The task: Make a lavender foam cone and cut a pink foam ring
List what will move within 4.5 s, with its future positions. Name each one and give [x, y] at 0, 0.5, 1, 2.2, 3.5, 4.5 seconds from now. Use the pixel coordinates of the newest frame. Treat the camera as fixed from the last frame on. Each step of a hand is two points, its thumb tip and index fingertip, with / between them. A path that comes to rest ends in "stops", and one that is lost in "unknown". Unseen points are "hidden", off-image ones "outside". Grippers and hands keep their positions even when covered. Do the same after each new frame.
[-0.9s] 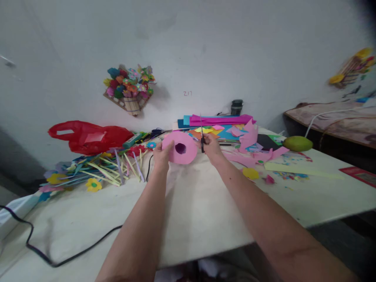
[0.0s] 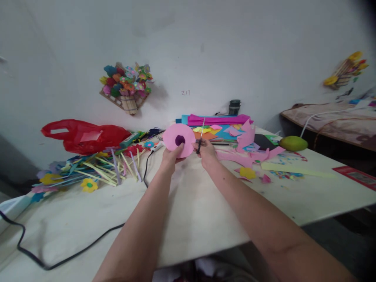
pink foam disc with purple center: [179, 140] [170, 139] stops
black-handled scissors: [200, 140] [193, 145] [193, 148] [191, 151] stops
left hand: [183, 143]/[179, 142] [173, 142]/[167, 141] stops
right hand: [192, 141]/[198, 139] [187, 146]/[190, 147] [187, 147]/[188, 151] [185, 154]/[188, 157] stops

